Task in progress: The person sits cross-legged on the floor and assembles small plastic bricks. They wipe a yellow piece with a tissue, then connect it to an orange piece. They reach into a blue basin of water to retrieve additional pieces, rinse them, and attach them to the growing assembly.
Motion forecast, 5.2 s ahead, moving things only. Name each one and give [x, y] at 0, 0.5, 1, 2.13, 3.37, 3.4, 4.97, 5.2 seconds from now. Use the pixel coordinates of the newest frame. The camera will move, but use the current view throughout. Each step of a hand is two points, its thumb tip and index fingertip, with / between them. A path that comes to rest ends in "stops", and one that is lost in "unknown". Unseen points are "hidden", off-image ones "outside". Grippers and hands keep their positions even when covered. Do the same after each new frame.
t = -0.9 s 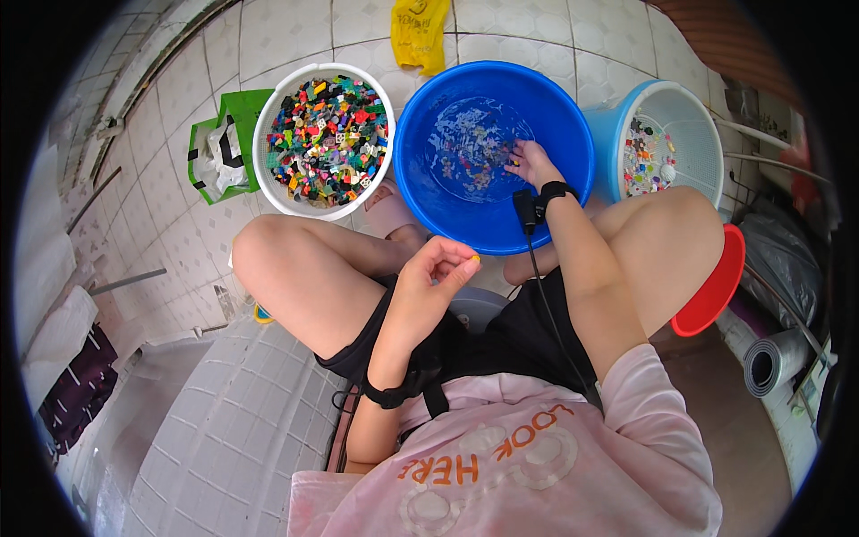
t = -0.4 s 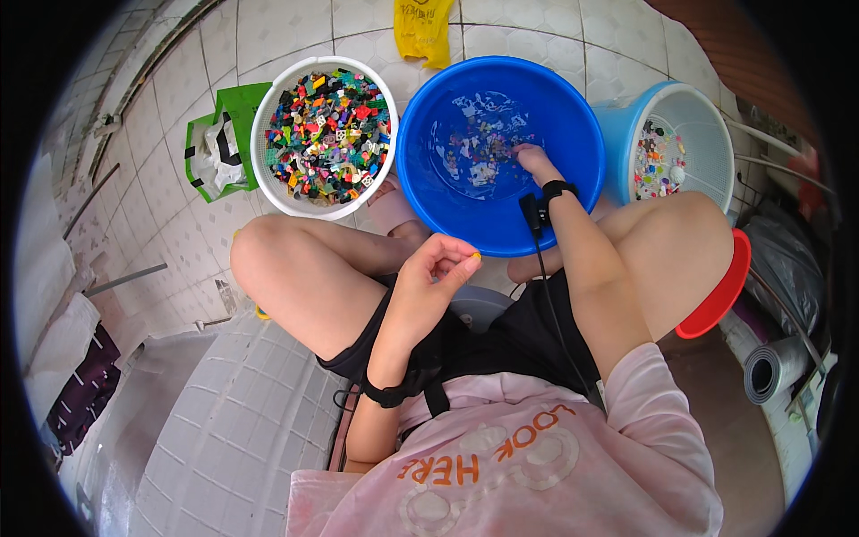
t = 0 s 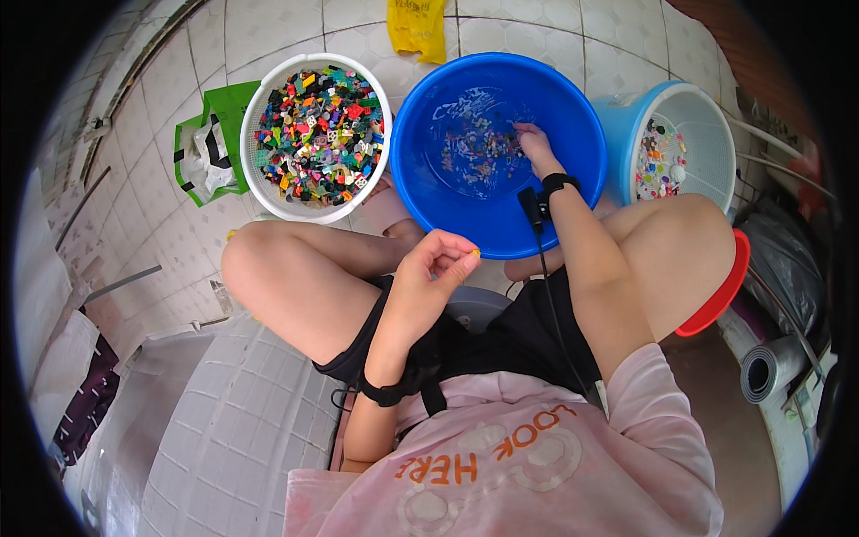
small yellow plastic piece: [476, 252] [456, 245] [440, 227] [447, 236] [444, 248] [444, 249] [411, 279] [417, 280]
left hand: [473, 259]/[470, 253] [456, 250]/[454, 245] [440, 231]/[439, 226] [447, 238]/[445, 232] [439, 253]/[439, 245] unknown
right hand: [519, 134]/[514, 124] [516, 138]/[515, 139] [510, 157]/[508, 155] [510, 169]/[506, 173] [489, 178]/[476, 183] [490, 177]/[477, 183] [506, 140]/[501, 136] [510, 130]/[516, 127]

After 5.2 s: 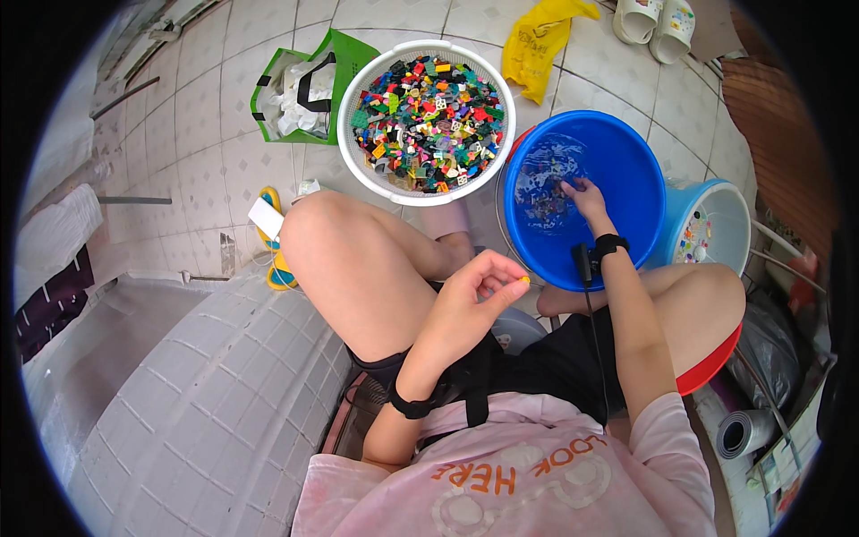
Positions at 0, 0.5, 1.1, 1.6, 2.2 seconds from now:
small yellow plastic piece: [525, 281] [532, 276] [561, 279] [576, 279] [590, 296]
left hand: [523, 285]/[521, 278] [532, 279]/[529, 274] [560, 286]/[557, 279] [573, 286]/[571, 277] [587, 303]/[585, 296]
right hand: [571, 182]/[575, 180] [558, 196]/[568, 183] [570, 197]/[576, 186] [562, 190]/[561, 188] [560, 202]/[563, 191]

